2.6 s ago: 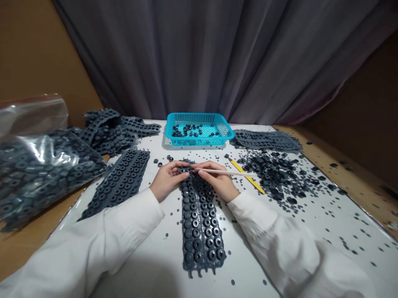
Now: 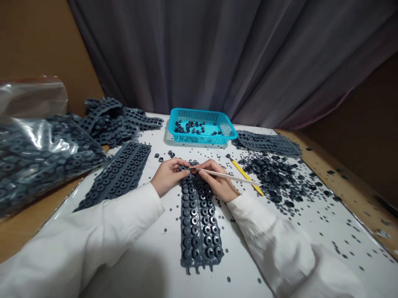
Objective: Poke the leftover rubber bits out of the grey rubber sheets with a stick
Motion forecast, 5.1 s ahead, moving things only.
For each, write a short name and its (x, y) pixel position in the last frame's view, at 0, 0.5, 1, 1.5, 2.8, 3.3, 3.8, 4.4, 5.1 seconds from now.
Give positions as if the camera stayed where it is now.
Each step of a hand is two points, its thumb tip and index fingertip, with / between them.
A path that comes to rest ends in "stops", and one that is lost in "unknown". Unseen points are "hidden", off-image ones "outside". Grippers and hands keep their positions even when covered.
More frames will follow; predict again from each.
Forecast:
white stick: (226, 176) (228, 178) (234, 175) (244, 166) (232, 181) (232, 183) (232, 183) (244, 178) outside
grey rubber sheet: (199, 215) (199, 214) (200, 214) (200, 213) (199, 208) (200, 208) (200, 208) (199, 205) (196, 202)
left hand: (193, 172)/(190, 166) (193, 173)/(189, 166) (194, 173)/(190, 164) (194, 175)/(194, 163) (195, 173)/(176, 140) (190, 173)/(175, 139) (189, 172)/(175, 139) (182, 172)/(189, 150) outside
right hand: (200, 171)/(197, 170) (200, 172)/(197, 170) (208, 162)/(207, 160) (221, 154)/(220, 156) (206, 163)/(215, 164) (206, 165)/(216, 165) (207, 164)/(216, 165) (219, 156)/(207, 150) outside/(189, 285)

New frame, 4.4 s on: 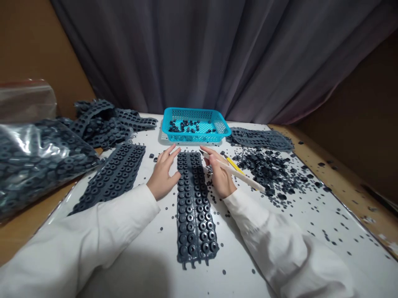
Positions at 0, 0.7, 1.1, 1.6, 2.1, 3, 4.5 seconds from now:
white stick: (236, 174) outside outside outside (252, 291) outside (238, 294)
grey rubber sheet: (194, 203) (191, 200) (191, 198) (192, 196) (191, 198) (192, 196) (190, 194)
left hand: (177, 171)/(183, 150) outside outside outside outside outside outside
right hand: (211, 154)/(200, 148) outside/(184, 280) (201, 282)/(188, 269) (197, 276)/(190, 268) (201, 266)/(199, 260) (193, 271)/(192, 274) (190, 253)/(189, 255)

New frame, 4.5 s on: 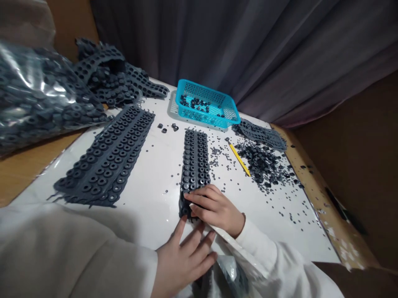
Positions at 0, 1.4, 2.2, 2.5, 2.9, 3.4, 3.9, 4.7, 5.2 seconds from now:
white stick: (230, 241) (233, 211) (239, 199) (230, 206) (225, 211) (231, 196) (228, 204) (226, 194) (225, 184)
left hand: (208, 266)/(216, 251) (210, 257)/(215, 249) (212, 257)/(216, 250) (211, 257)/(215, 249) (211, 258)/(215, 250) (210, 259)/(215, 250) stops
right hand: (192, 212)/(191, 213) (196, 204)/(196, 202) (202, 185)/(204, 185) (194, 197)/(196, 196) (193, 192)/(192, 193) (197, 186)/(198, 185) (193, 188)/(193, 187) (193, 179)/(192, 178) (194, 174)/(194, 174)

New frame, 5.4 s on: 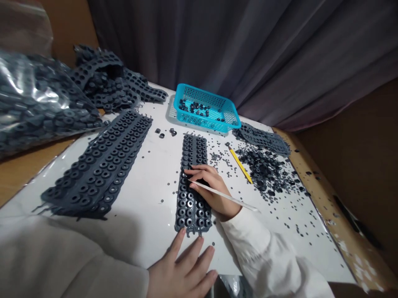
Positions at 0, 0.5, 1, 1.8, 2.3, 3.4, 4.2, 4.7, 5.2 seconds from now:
white stick: (224, 195) (221, 191) (220, 187) (220, 180) (220, 175) (222, 160) (231, 154) (260, 156) (250, 168)
grey rubber sheet: (194, 177) (193, 176) (194, 178) (194, 178) (194, 177) (193, 179) (193, 180) (194, 174) (224, 154)
left hand: (206, 282)/(215, 269) (206, 284)/(215, 269) (205, 283)/(215, 269) (206, 281)/(215, 269) (207, 284)/(215, 269) (209, 273)/(216, 266) (207, 272)/(216, 265) (193, 218)/(200, 211) (253, 167)/(247, 171)
right hand: (190, 183)/(191, 184) (198, 168)/(196, 170) (190, 176)/(190, 176) (191, 170)/(190, 170) (198, 157)/(197, 155) (196, 150)/(195, 150) (214, 141)/(212, 142) (230, 152)/(230, 158) (244, 154)/(230, 153)

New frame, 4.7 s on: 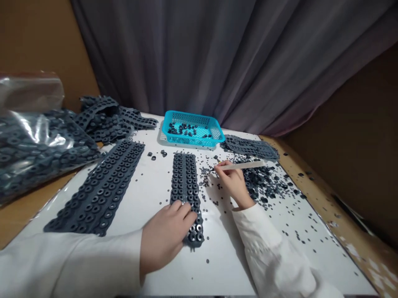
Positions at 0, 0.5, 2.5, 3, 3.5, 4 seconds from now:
white stick: (241, 166) (234, 178) (246, 181) (255, 181) (248, 175) hidden
grey rubber sheet: (185, 190) (208, 170) (204, 171) (197, 166) (195, 204) (194, 201)
left hand: (186, 235)/(192, 227) (224, 178)/(222, 182) (167, 164)/(155, 162) (155, 158)/(141, 156) unknown
right hand: (215, 166)/(217, 170) (225, 166)/(215, 166) (228, 170)/(240, 169) (234, 166)/(247, 167) (229, 163)/(238, 162) (205, 155)/(211, 155)

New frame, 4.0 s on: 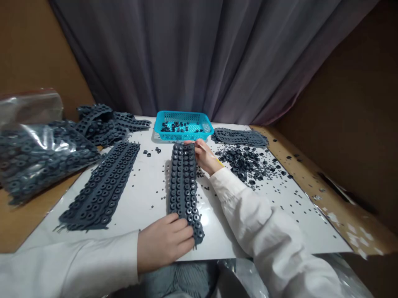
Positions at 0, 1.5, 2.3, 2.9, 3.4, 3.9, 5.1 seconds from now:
white stick: hidden (214, 179) (221, 178) (225, 168) (226, 173) stops
grey rubber sheet: (183, 186) (185, 195) (187, 195) (104, 149) (101, 182) (101, 187) (101, 187)
left hand: (190, 246)/(189, 245) (181, 155)/(174, 150) (179, 160)/(178, 144) (96, 130)/(104, 110) (119, 149)/(123, 141) unknown
right hand: (191, 146)/(198, 146) (197, 168)/(206, 165) (198, 170)/(209, 165) (206, 162)/(211, 163) (203, 164)/(209, 165) (201, 166)/(207, 167) (205, 163)/(210, 164)

